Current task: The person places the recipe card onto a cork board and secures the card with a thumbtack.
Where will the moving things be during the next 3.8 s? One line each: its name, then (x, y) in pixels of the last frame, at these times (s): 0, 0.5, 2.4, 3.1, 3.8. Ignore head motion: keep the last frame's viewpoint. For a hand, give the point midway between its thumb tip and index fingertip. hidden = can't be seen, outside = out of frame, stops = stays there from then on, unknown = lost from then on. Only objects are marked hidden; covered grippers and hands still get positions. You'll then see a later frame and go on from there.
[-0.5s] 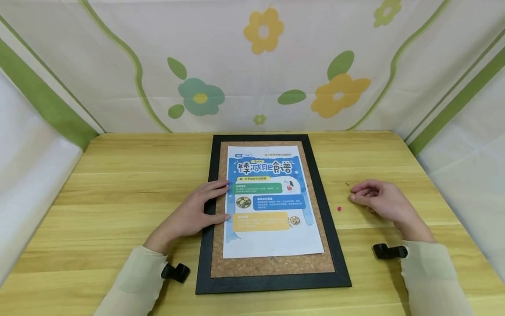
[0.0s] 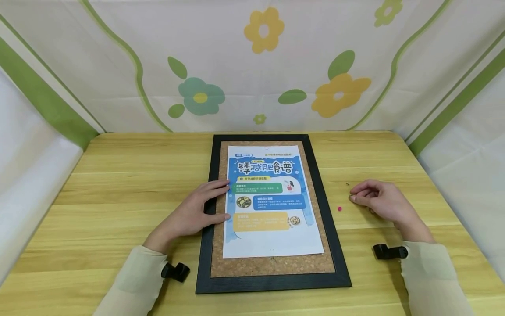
green thumbtack: (350, 195) (350, 194) (347, 193) (325, 187) (306, 188)
right hand: (353, 195) (352, 195) (350, 192) (327, 187) (308, 189)

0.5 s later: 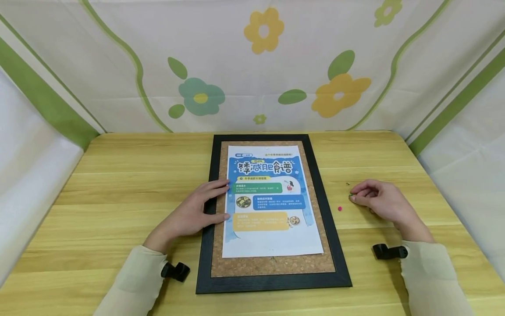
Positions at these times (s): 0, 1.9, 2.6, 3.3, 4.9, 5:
green thumbtack: (350, 194) (347, 193) (325, 187) (306, 188) (304, 184) (304, 184)
right hand: (352, 195) (350, 192) (326, 187) (308, 189) (305, 183) (305, 183)

